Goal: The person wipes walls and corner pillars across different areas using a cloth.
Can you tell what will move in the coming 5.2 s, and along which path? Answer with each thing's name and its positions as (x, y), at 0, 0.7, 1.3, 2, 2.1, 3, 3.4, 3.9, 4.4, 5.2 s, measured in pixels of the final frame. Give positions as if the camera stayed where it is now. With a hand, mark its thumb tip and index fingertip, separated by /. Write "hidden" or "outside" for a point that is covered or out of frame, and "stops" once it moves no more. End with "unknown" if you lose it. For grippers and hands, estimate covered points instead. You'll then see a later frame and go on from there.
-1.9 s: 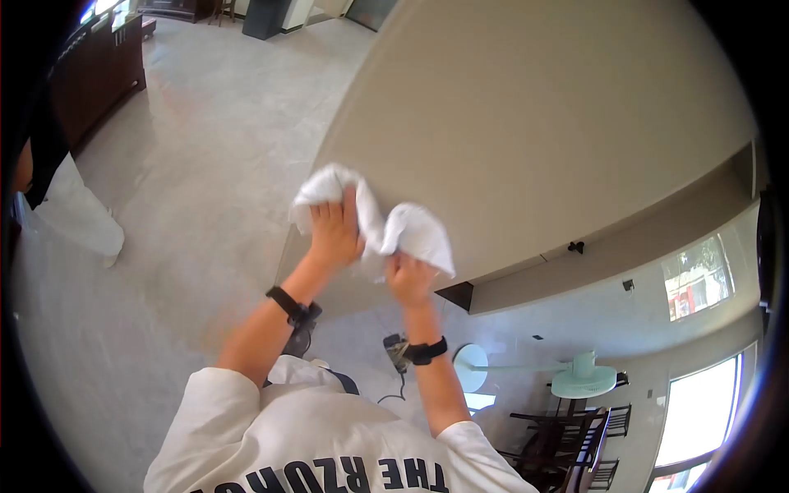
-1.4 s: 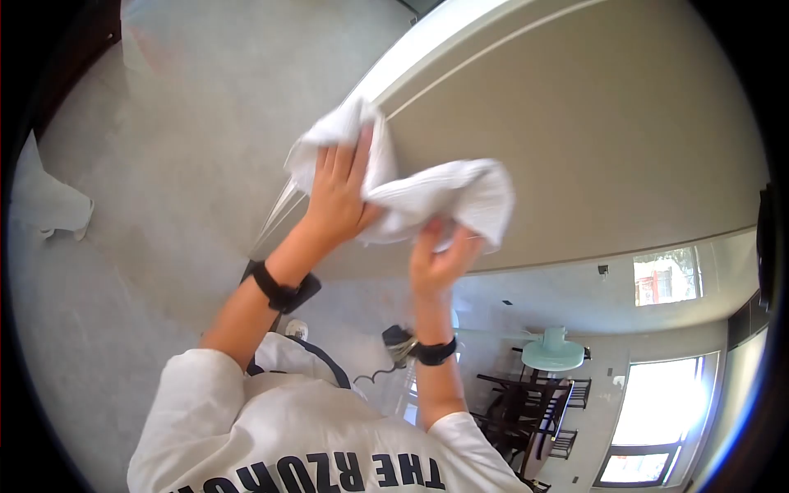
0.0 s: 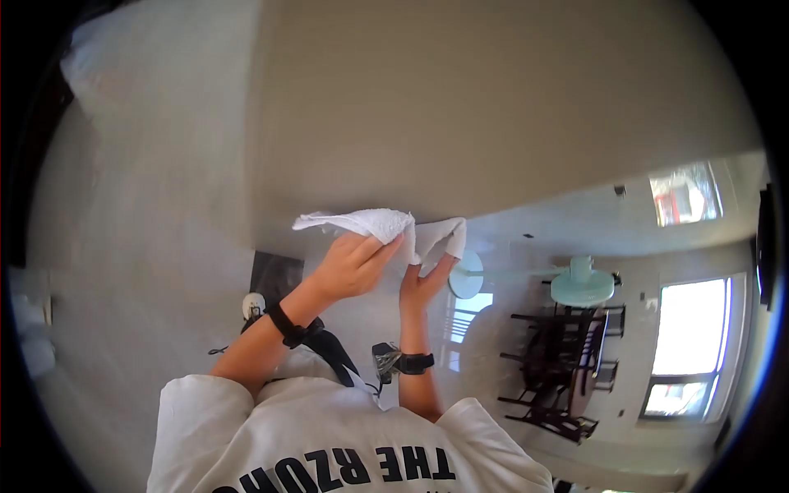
white cloth: (396, 229) (512, 390) (500, 430) (472, 482) outside outside hidden hidden outside hidden
left hand: (380, 256)/(398, 229) (518, 347)/(526, 348) (514, 390)/(519, 390) (495, 459)/(496, 463) (489, 474)/(489, 476) outside unknown
right hand: (425, 254)/(451, 234) (503, 436)/(500, 431) (482, 471)/(482, 466) outside outside outside unknown

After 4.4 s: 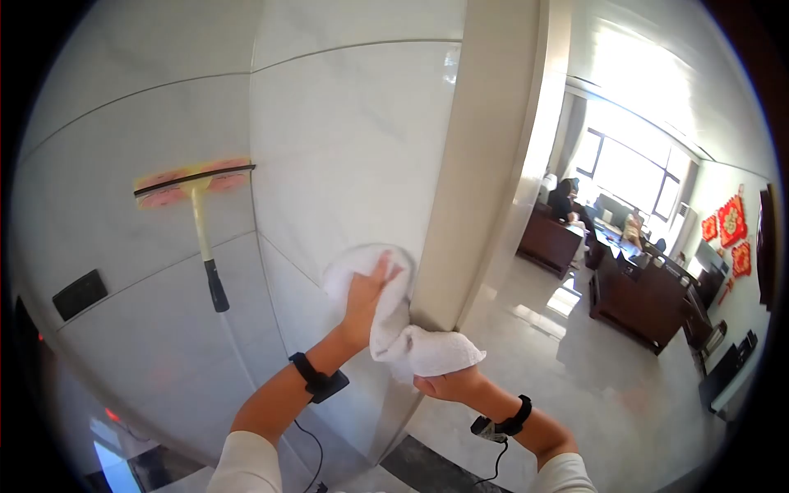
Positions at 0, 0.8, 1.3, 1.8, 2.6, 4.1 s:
white cloth: (394, 323) (441, 118) (440, 95) (384, 168) (304, 204) (362, 377)
left hand: (398, 293)/(392, 258) (461, 114)/(463, 67) (462, 96)/(459, 47) (400, 166)/(387, 124) (297, 204)/(282, 193) (368, 376)/(360, 357)
right hand: (418, 371)/(407, 348) (446, 210)/(459, 158) (446, 163)/(457, 111) (384, 230)/(389, 182) (289, 192)/(295, 161) (360, 394)/(361, 377)

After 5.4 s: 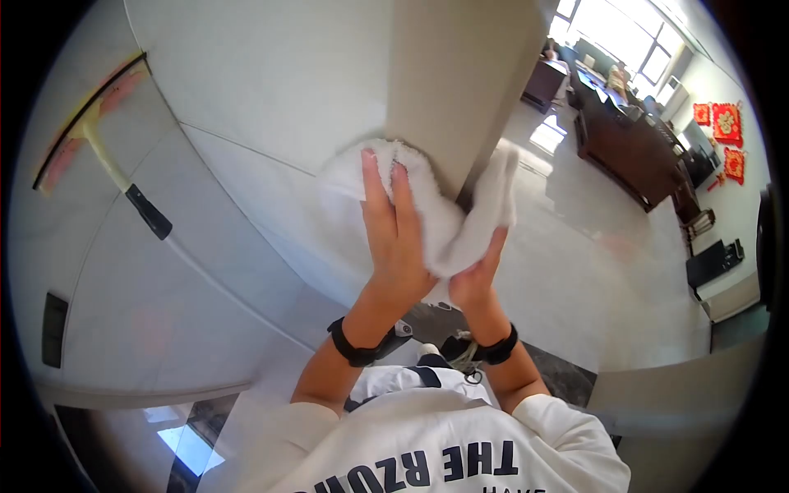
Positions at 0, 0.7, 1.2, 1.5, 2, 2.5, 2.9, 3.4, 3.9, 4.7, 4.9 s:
white cloth: (434, 219) (436, 243) (417, 185) (426, 234) (468, 184) (522, 64) (480, 126) (480, 91) (458, 183) (451, 197) (453, 194)
left hand: (453, 224)/(398, 171) (415, 262)/(368, 241) (405, 233)/(352, 210) (420, 247)/(372, 226) (471, 211)/(463, 186) (517, 59)/(512, 18) (466, 125)/(461, 102) (486, 91)/(484, 64) (459, 199)/(456, 180) (444, 219)/(422, 213) (447, 220)/(433, 209)
right hand: (446, 251)/(489, 190) (461, 217)/(469, 184) (422, 244)/(404, 207) (423, 269)/(400, 239) (478, 114)/(465, 100) (506, 61)/(514, 30) (475, 127)/(476, 102) (484, 113)/(471, 97) (461, 172)/(445, 169) (456, 183)/(450, 169) (462, 182)/(453, 163)

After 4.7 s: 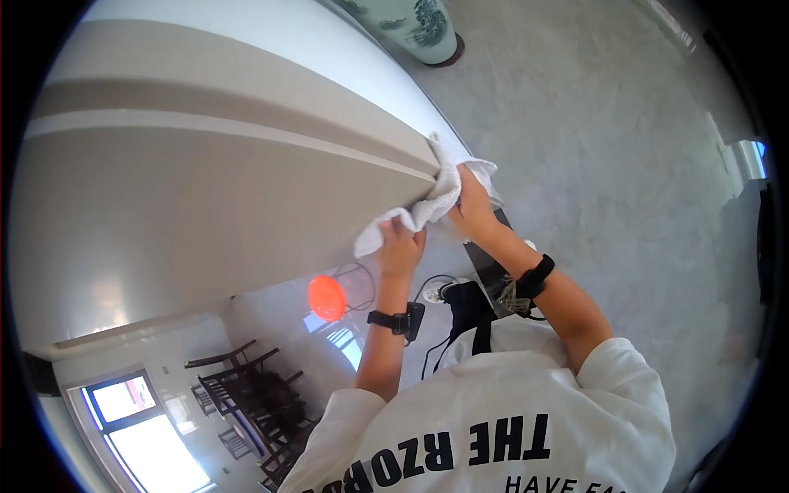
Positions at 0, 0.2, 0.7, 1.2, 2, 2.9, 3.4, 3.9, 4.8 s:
white cloth: (432, 203) (422, 207) (268, 242) (301, 268) (341, 273) (413, 227) (257, 264) (273, 284) (290, 257)
left hand: (418, 222)/(386, 204) (409, 230)/(384, 212) (256, 240)/(218, 251) (295, 264)/(269, 254) (335, 263)/(311, 264) (415, 246)/(396, 228) (275, 258)/(236, 255) (279, 281)/(259, 272) (304, 254)/(297, 243)
right hand: (437, 193)/(440, 165) (438, 199)/(438, 162) (291, 249)/(253, 233) (334, 282)/(317, 269) (353, 283)/(337, 280) (447, 236)/(435, 228) (282, 272)/(248, 268) (294, 295)/(286, 296) (294, 282)/(286, 274)

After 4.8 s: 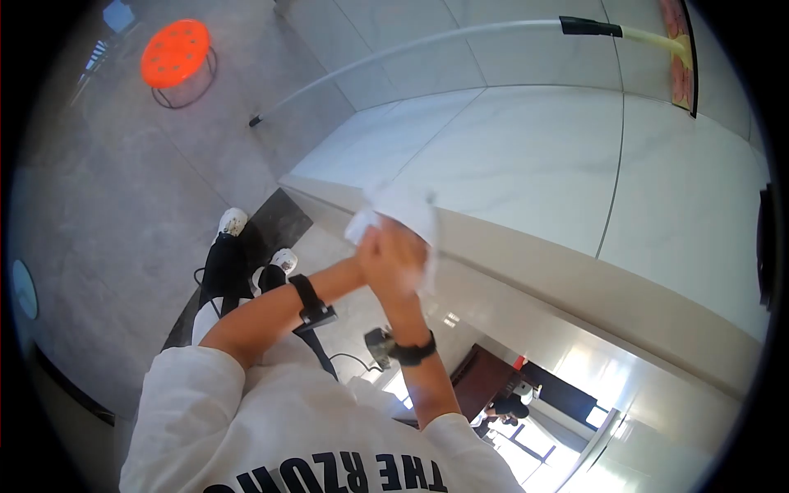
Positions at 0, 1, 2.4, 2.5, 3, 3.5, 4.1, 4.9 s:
white cloth: (402, 210) (459, 330) (445, 317) (460, 325) (418, 300) (399, 275) (353, 213) (172, 43)
left hand: (404, 229)/(406, 200) (460, 327)/(455, 312) (450, 336)/(466, 333) (455, 332)/(473, 330) (444, 311)/(437, 295) (388, 279)/(420, 286) (322, 257)/(351, 249) (134, 133)/(129, 127)
right hand: (375, 231)/(385, 214) (452, 346)/(477, 337) (435, 315)/(452, 306) (450, 333)/(467, 318) (409, 301)/(423, 291) (390, 285)/(379, 273) (344, 237)/(355, 204) outside

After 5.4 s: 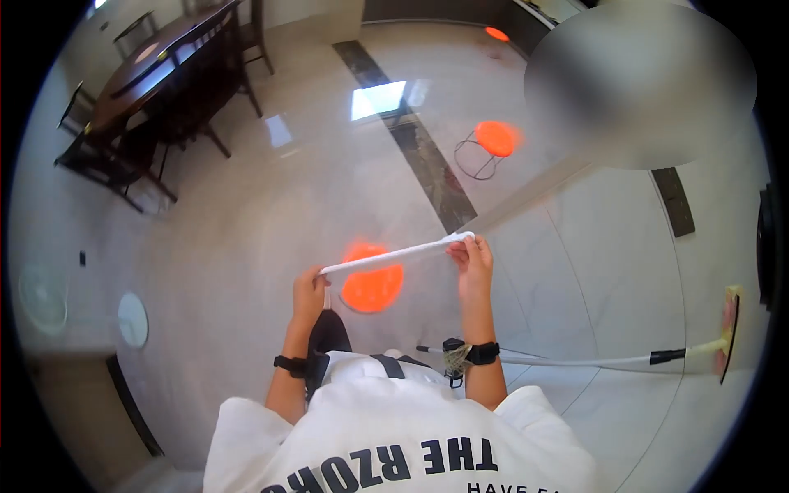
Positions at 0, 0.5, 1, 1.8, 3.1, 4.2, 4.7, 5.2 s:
white cloth: (394, 255) (423, 157) (558, 109) (633, 99) (672, 73) (621, 137) (667, 83) (645, 108)
left hand: (319, 273)/(324, 269) (343, 152)/(350, 150) (514, 82)/(522, 86) (645, 88)/(657, 83) (675, 81)/(681, 72) (612, 142)/(618, 147) (652, 91)/(660, 94) (631, 115)/(641, 118)
right hand: (468, 237)/(465, 238) (492, 174)/(492, 169) (590, 137)/(603, 127) (621, 117)/(652, 132) (679, 65)/(691, 56) (632, 124)/(637, 127) (672, 75)/(682, 76) (634, 102)/(648, 105)

